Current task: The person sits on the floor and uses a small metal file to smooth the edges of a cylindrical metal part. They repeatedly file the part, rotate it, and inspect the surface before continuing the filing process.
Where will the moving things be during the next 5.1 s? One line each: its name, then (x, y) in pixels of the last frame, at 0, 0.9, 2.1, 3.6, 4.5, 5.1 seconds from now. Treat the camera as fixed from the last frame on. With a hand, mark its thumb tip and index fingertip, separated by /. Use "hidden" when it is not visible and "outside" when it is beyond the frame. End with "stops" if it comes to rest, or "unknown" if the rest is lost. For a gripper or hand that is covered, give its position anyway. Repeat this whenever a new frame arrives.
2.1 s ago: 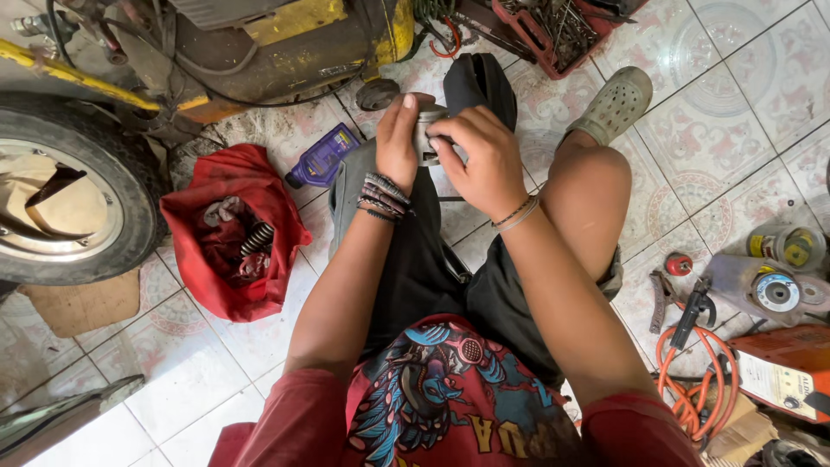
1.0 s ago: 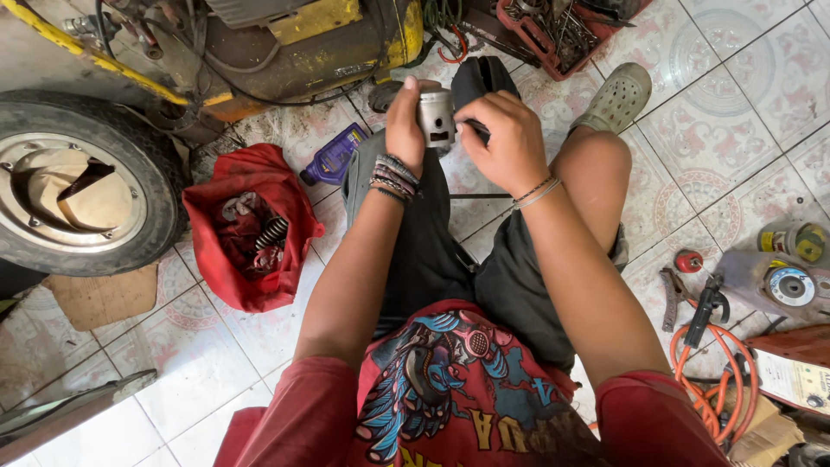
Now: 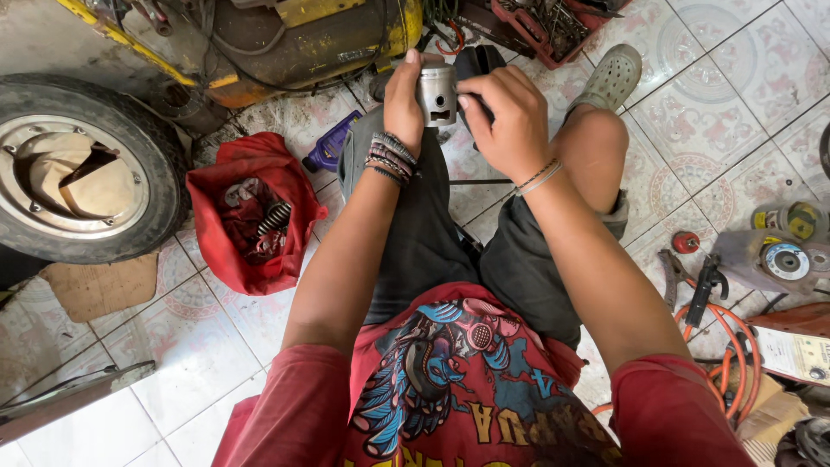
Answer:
silver metal piston: (438, 95) (446, 98) (462, 29) (489, 4) (477, 0) (485, 12)
left hand: (412, 54)/(442, 64) (431, 51)/(452, 52) outside outside outside outside
right hand: (465, 92)/(463, 92) (460, 109)/(451, 106) outside outside outside outside

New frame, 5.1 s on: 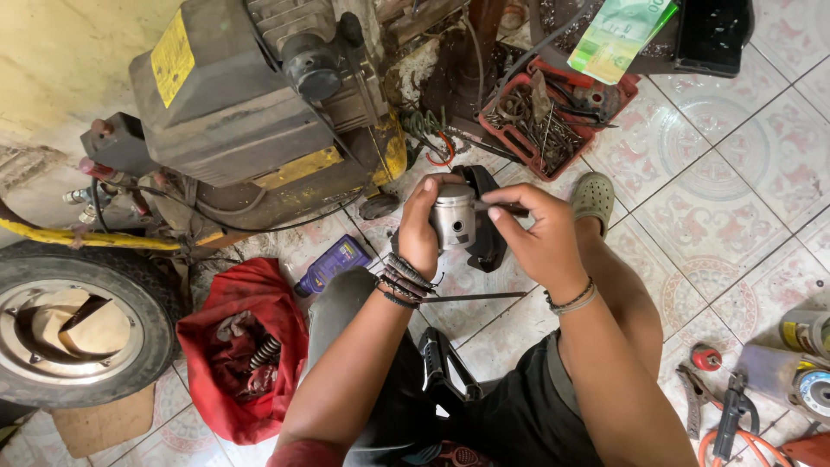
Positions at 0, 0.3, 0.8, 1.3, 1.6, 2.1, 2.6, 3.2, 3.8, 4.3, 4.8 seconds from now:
silver metal piston: (454, 217) (458, 215) (454, 210) (455, 210) (452, 210) (457, 207) (449, 203) (451, 205) (458, 211) (460, 211) (443, 197)
small metal file: (501, 208) (491, 211) (478, 212) hidden hidden hidden hidden (489, 196) hidden hidden hidden
left hand: (435, 181)/(463, 176) (442, 181)/(468, 178) (440, 181)/(461, 178) (437, 183)/(460, 178) (431, 181)/(454, 177) (443, 184)/(460, 177) (431, 180)/(447, 173) (429, 177)/(456, 171) (441, 185)/(458, 180) (441, 181)/(458, 178) (411, 167)/(430, 170)
right hand: (494, 207)/(485, 199) (474, 210)/(474, 203) (461, 210)/(461, 206) (475, 205)/(475, 201) (476, 205)/(476, 201) (465, 213)/(466, 211) (468, 204)/(464, 204) (472, 204)/(486, 172) (465, 225)/(470, 182) (466, 223)/(472, 180) (447, 228)/(453, 203)

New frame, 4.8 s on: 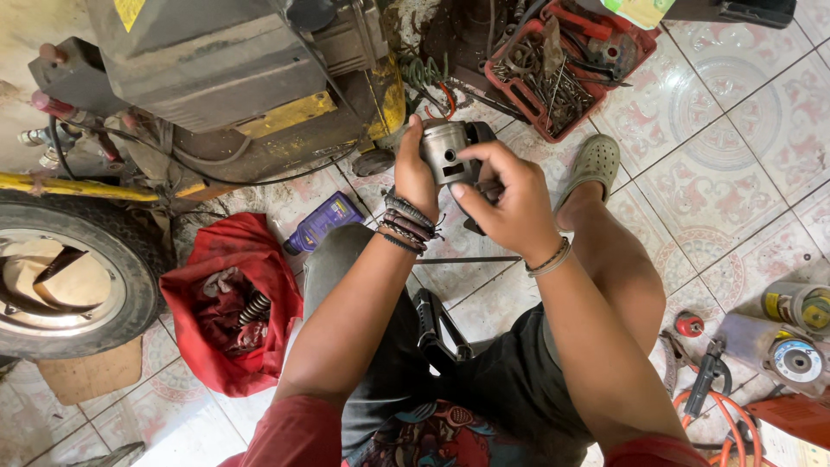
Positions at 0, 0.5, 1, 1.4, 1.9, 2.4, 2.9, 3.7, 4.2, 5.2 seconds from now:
silver metal piston: (447, 153) (451, 162) (459, 153) (461, 166) (457, 154) (458, 166) (464, 172) (470, 170) (469, 143) (493, 165)
small metal file: hidden hidden hidden hidden (489, 162) hidden hidden hidden (518, 167) (504, 193)
left hand: (413, 118)/(433, 123) (424, 125)/(435, 127) (437, 126)/(459, 136) (447, 129)/(469, 137) (440, 121)/(456, 122) (445, 131)/(451, 136) (450, 139)/(454, 147) (456, 133)/(457, 146) (447, 116)/(469, 132) (480, 136)/(473, 159)
right hand: (452, 186)/(460, 160) (446, 200)/(453, 171) (466, 177)/(468, 143) (477, 152)/(481, 133) (474, 157)/(478, 146) (467, 179)/(458, 180) (462, 185)/(458, 192) (470, 175)/(466, 184) (513, 158)/(504, 166) (496, 195)/(498, 210)

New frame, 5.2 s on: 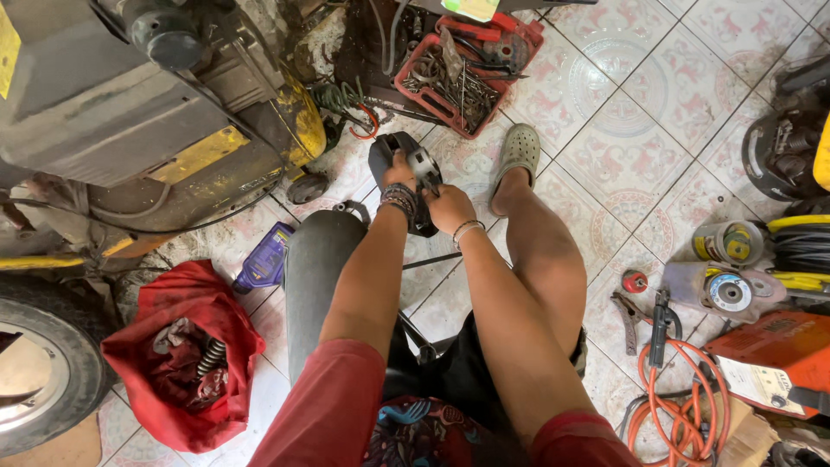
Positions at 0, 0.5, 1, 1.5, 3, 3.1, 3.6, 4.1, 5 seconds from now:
silver metal piston: (423, 166) (399, 173) (417, 175) (419, 173) (396, 178) stops
small metal file: (432, 188) (425, 216) (423, 216) (431, 184) (407, 126) (407, 128) (396, 139) (396, 141) (380, 112)
small steel cylindrical pin: hidden hidden hidden hidden (355, 108) (357, 113) (350, 120) (339, 123) (384, 139)
left hand: (400, 140)/(403, 164) (398, 170)/(376, 173) (420, 176)/(404, 171) (415, 172)/(406, 168) (401, 112)/(383, 110) (399, 121)/(383, 117) (392, 143)/(368, 126) (374, 125)/(358, 128) (392, 137)/(401, 123)
right hand: (424, 191)/(432, 205) (427, 219)/(437, 231) (420, 219)/(432, 230) (424, 183)/(428, 200) (416, 137)/(415, 116) (418, 136)/(417, 119) (414, 135)/(403, 116) (380, 145)/(383, 115) (398, 119)/(375, 112)

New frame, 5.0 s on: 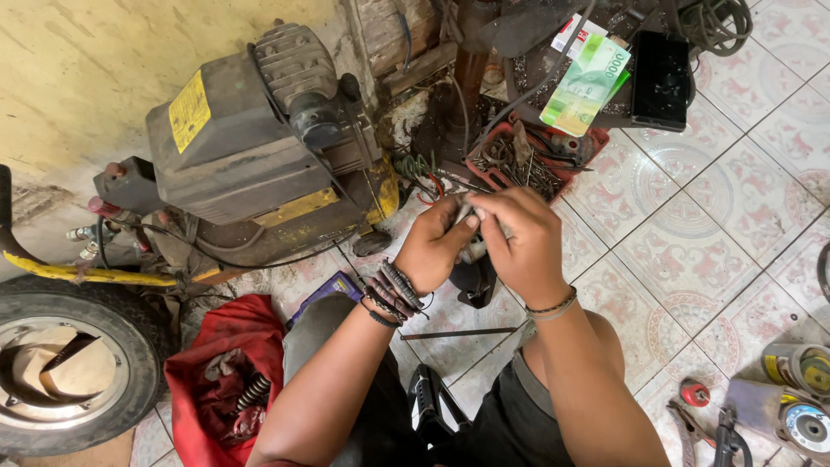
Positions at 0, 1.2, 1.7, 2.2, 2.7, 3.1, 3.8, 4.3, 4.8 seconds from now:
small metal file: (472, 198) hidden (509, 184) (518, 191) (484, 218) (438, 285) (439, 275) hidden hidden
small steel cylindrical pin: (462, 217) (464, 203) (472, 201) (487, 198) (431, 223) (425, 278) (413, 275) (417, 285) (416, 285)
left hand: (471, 216)/(479, 204) (460, 200)/(469, 189) (457, 196)/(482, 234) (476, 207)/(481, 204) (417, 234)/(431, 259) (418, 286)/(435, 301) (400, 288)/(417, 294) (423, 289)/(424, 287) (421, 289)/(421, 285)
right hand: (487, 206)/(468, 198) (475, 199)/(462, 188) (511, 191)/(505, 173) (513, 182)/(506, 166) (477, 207)/(466, 193) (448, 295)/(432, 279) (451, 286)/(438, 266) (428, 294)/(412, 286) (426, 292)/(409, 284)

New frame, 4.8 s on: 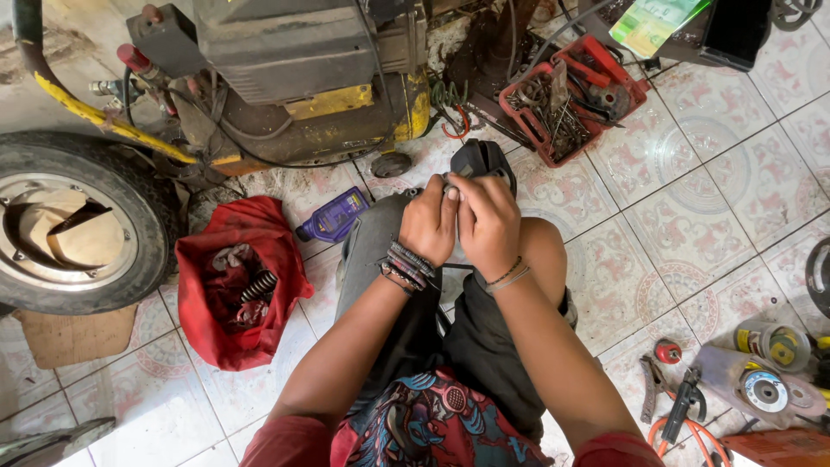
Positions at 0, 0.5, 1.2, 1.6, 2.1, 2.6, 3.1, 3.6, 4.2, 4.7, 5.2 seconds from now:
left hand: (455, 191)/(452, 191) (454, 189)/(448, 182) (450, 190)/(451, 181) (450, 189)/(451, 179) stops
right hand: (465, 187)/(450, 175) (465, 193)/(445, 175) (475, 186)/(455, 164) (475, 185)/(458, 165) (481, 182)/(462, 161) (475, 186)/(458, 162) (473, 190)/(453, 168) (464, 193)/(446, 172) (479, 183)/(468, 156) stops

